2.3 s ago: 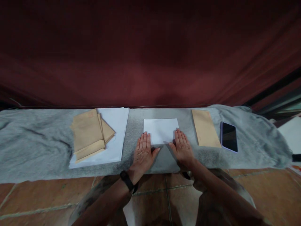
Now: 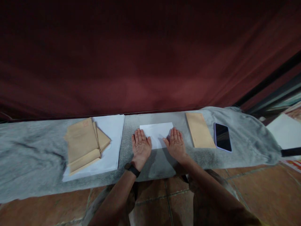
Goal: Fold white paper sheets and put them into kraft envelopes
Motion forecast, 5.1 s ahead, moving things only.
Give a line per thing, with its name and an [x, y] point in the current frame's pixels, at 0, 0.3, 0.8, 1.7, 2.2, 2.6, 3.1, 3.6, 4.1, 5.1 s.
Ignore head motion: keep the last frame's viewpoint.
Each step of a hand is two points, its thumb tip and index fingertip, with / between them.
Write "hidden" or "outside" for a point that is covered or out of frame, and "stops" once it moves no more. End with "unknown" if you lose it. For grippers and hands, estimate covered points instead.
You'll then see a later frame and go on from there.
left hand: [148, 138]/[141, 131] [150, 138]/[145, 128] [156, 138]/[156, 129] [153, 133]/[149, 126] [151, 133]/[142, 127] [149, 134]/[139, 128] [156, 138]/[156, 129] [155, 135]/[154, 127] [156, 135]/[151, 127] [153, 137]/[145, 128]
right hand: [164, 140]/[172, 130] [164, 138]/[170, 128] [157, 136]/[156, 129] [158, 132]/[162, 124] [162, 132]/[169, 124] [164, 133]/[173, 125] [158, 136]/[157, 129] [157, 134]/[157, 127] [159, 134]/[162, 126] [167, 137]/[173, 127]

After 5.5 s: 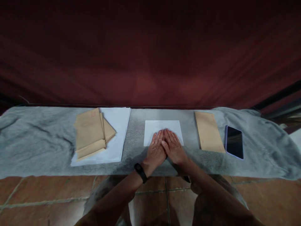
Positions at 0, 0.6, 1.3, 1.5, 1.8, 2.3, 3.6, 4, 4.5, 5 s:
left hand: [165, 146]/[167, 133] [166, 146]/[166, 135] [163, 143]/[154, 131] [159, 142]/[150, 130] [155, 139]/[146, 129] [161, 136]/[162, 126] [158, 129]/[153, 121] [156, 129]/[148, 121] [158, 130]/[154, 121] [160, 132]/[161, 124]
right hand: [163, 142]/[164, 131] [165, 142]/[168, 130] [171, 139]/[177, 128] [173, 138]/[179, 128] [177, 137]/[182, 127] [163, 134]/[162, 126] [165, 130]/[171, 122] [169, 130]/[176, 122] [169, 131]/[174, 121] [163, 132]/[164, 124]

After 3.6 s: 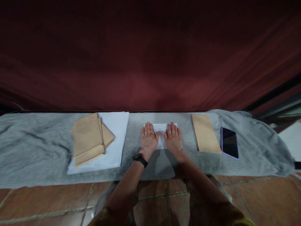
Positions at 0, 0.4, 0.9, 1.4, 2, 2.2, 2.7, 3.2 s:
left hand: [157, 133]/[151, 125] [154, 132]/[147, 125] [157, 133]/[152, 124] [159, 136]/[159, 127] [159, 135]/[157, 127] [160, 135]/[156, 127] [160, 135]/[152, 127] [157, 135]/[148, 127]
right hand: [164, 133]/[169, 125] [167, 133]/[174, 125] [167, 134]/[172, 124] [162, 135]/[162, 128] [163, 135]/[164, 127] [164, 135]/[167, 127] [166, 135]/[172, 126] [170, 135]/[177, 126]

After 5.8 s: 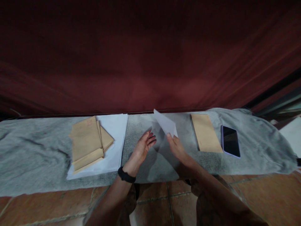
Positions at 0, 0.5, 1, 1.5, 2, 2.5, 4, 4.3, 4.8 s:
folded white paper sheet: [166, 124] [164, 131] [162, 142] stops
left hand: [150, 133]/[152, 133] [156, 141]/[154, 133] [148, 148]/[151, 137] [146, 145]/[144, 131] [147, 143]/[147, 134] [165, 150]/[166, 138] [158, 140]/[155, 130] [162, 140]/[163, 130] [158, 138]/[158, 128]
right hand: [168, 135]/[163, 131] [177, 129]/[176, 128] [180, 143]/[178, 133] [179, 143]/[176, 135] [179, 141]/[178, 134] [160, 147]/[159, 136] [169, 138]/[172, 129] [162, 136]/[161, 129] [162, 137]/[162, 128]

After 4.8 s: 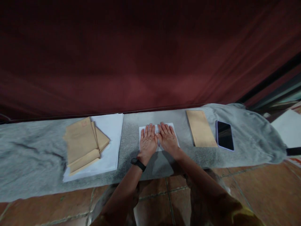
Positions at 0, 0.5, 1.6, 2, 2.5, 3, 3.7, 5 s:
left hand: [155, 135]/[154, 126] [153, 135]/[147, 127] [155, 141]/[153, 130] [168, 154]/[167, 142] [172, 165]/[172, 152] [157, 145]/[159, 135] [157, 138]/[155, 129] [153, 137]/[149, 127]
right hand: [158, 135]/[158, 126] [162, 134]/[166, 124] [163, 137]/[163, 127] [158, 139]/[156, 132] [160, 137]/[157, 130] [161, 138]/[157, 130] [162, 137]/[163, 128] [166, 136]/[168, 126]

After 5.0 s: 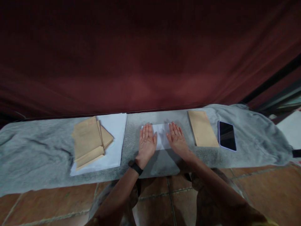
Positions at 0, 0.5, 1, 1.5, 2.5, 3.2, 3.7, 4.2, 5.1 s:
left hand: [154, 136]/[151, 126] [159, 139]/[159, 130] [159, 140]/[158, 131] [156, 142]/[155, 134] [151, 145]/[148, 136] [158, 150]/[157, 139] [157, 154]/[151, 143] [157, 157]/[155, 145] [155, 135]/[153, 126]
right hand: [168, 135]/[170, 125] [161, 137]/[161, 129] [163, 136]/[163, 128] [162, 136]/[163, 128] [165, 137]/[166, 129] [163, 148]/[162, 138] [177, 150]/[178, 139] [171, 157]/[170, 144] [163, 131]/[166, 124]

